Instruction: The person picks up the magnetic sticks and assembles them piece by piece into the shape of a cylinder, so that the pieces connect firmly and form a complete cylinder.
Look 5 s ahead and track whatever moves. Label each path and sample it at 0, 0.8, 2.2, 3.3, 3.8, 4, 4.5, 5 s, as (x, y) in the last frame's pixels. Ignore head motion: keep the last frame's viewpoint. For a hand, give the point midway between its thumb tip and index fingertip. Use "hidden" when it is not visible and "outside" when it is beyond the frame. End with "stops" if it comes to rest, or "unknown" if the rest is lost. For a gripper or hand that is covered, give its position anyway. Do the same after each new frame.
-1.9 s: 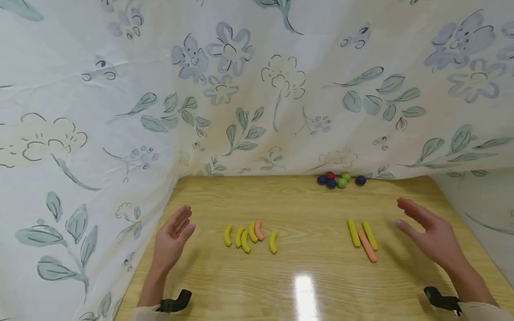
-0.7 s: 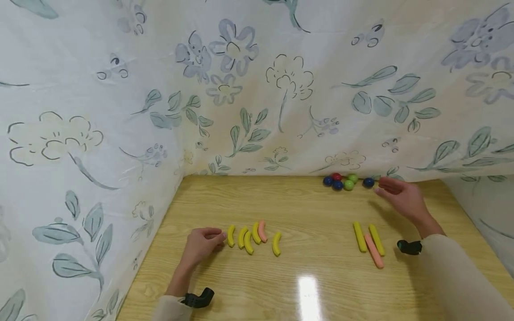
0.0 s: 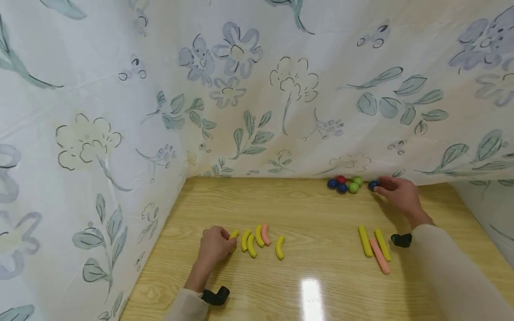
yellow curved magnetic stick: (232, 237) (226, 239) (305, 273) (309, 267) (318, 271) (327, 267) (330, 262) (329, 261)
blue magnetic ball: (373, 185) (374, 186) (322, 245) (303, 246) (304, 255) (307, 263) (312, 266) (312, 266)
left hand: (233, 242) (229, 238) (310, 270) (310, 260) (306, 255) (310, 262) stops
right hand: (380, 184) (379, 186) (327, 243) (316, 257) (325, 270) (336, 258) stops

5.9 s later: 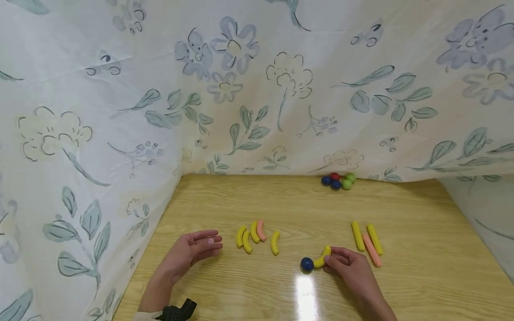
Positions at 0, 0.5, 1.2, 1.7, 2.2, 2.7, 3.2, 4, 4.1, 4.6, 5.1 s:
yellow curved magnetic stick: (324, 259) (324, 257) (325, 258) (325, 258) (326, 261) (331, 266) (330, 269) (328, 274) stops
yellow curved magnetic stick: (239, 236) (239, 236) (240, 236) (236, 232) (266, 250) (295, 263) stops
blue magnetic ball: (307, 265) (307, 262) (308, 264) (308, 264) (310, 268) (314, 273) (312, 274) (311, 282) stops
left hand: (217, 237) (229, 230) (241, 235) (237, 231) (268, 249) (297, 261) (299, 262) stops
right hand: (329, 255) (330, 253) (330, 255) (330, 255) (332, 258) (337, 263) (336, 266) (334, 268) (334, 269) (339, 265) (377, 245)

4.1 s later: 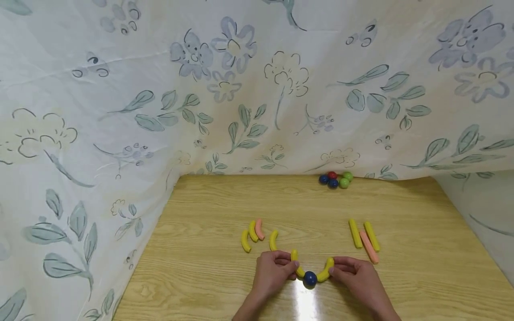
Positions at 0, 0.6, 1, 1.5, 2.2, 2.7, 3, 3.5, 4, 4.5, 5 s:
green magnetic ball: (344, 183) (344, 183) (344, 183) (344, 183) (344, 183) (344, 183) (343, 182) (345, 182) (359, 193) (362, 224) (327, 233)
right hand: (333, 266) (338, 262) (375, 241) (396, 224) (363, 185) (352, 180) (347, 181) (348, 182) (363, 193) (366, 223) (331, 235)

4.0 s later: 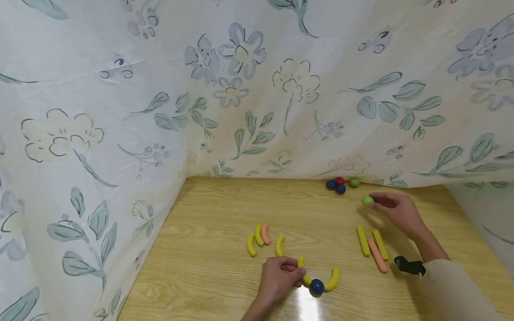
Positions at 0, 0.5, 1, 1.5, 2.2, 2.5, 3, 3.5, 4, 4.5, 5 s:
yellow curved magnetic stick: (302, 272) (302, 272) (302, 271) (299, 271) (300, 277) (300, 279) (300, 284) (304, 283) (308, 285) stops
blue magnetic ball: (316, 287) (316, 287) (316, 287) (316, 287) (316, 287) (316, 287) (316, 287) (319, 293) (325, 293) stops
green magnetic ball: (368, 202) (370, 235) (333, 243) (307, 248) (299, 255) (300, 256) (298, 261) (302, 261) (303, 264) (306, 266) (304, 268)
left hand: (306, 270) (306, 270) (306, 268) (304, 269) (300, 260) (302, 262) (301, 266) (303, 268) (304, 269) (302, 268) (255, 239)
right hand: (372, 200) (374, 233) (338, 243) (311, 247) (303, 253) (310, 257) (340, 274) (335, 278) (337, 271) (344, 271) (343, 276)

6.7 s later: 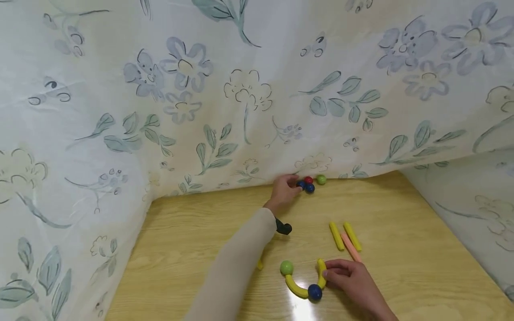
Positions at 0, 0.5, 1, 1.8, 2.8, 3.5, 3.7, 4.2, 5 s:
yellow curved magnetic stick: (322, 274) (323, 274) (323, 274) (322, 277) (319, 274) (319, 267) (319, 267) (312, 260) (312, 264)
yellow curved magnetic stick: (294, 288) (295, 289) (295, 290) (295, 293) (295, 294) (304, 297) (306, 299) (310, 295) (311, 299)
blue magnetic ball: (315, 292) (315, 294) (316, 294) (314, 296) (315, 296) (324, 289) (324, 289) (322, 276) (323, 281)
green magnetic ball: (287, 267) (287, 269) (287, 269) (286, 272) hidden (291, 286) (288, 285) (292, 289) (292, 295)
blue magnetic ball: (301, 185) (301, 185) (297, 197) (307, 248) (308, 258) (303, 258) (303, 258) (294, 256) (294, 260)
left hand: (302, 183) (304, 186) (301, 196) (311, 249) (311, 260) (297, 271) (295, 288) (297, 292) (231, 278)
right hand: (325, 270) (326, 272) (326, 272) (324, 272) (322, 273) (326, 274) (325, 285) (322, 276) (323, 281)

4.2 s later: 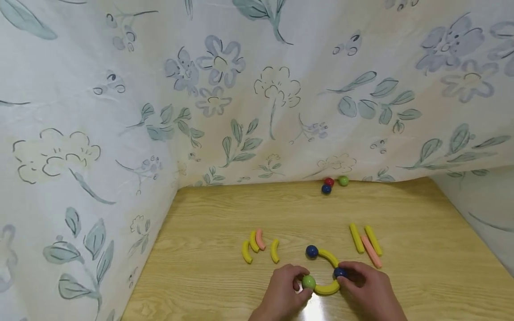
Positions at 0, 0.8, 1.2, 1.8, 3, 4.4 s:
yellow curved magnetic stick: (245, 252) (245, 252) (245, 252) (245, 252) (236, 253) (296, 265)
left hand: (313, 285) (250, 263) (222, 253) (236, 252) (239, 251) (302, 263)

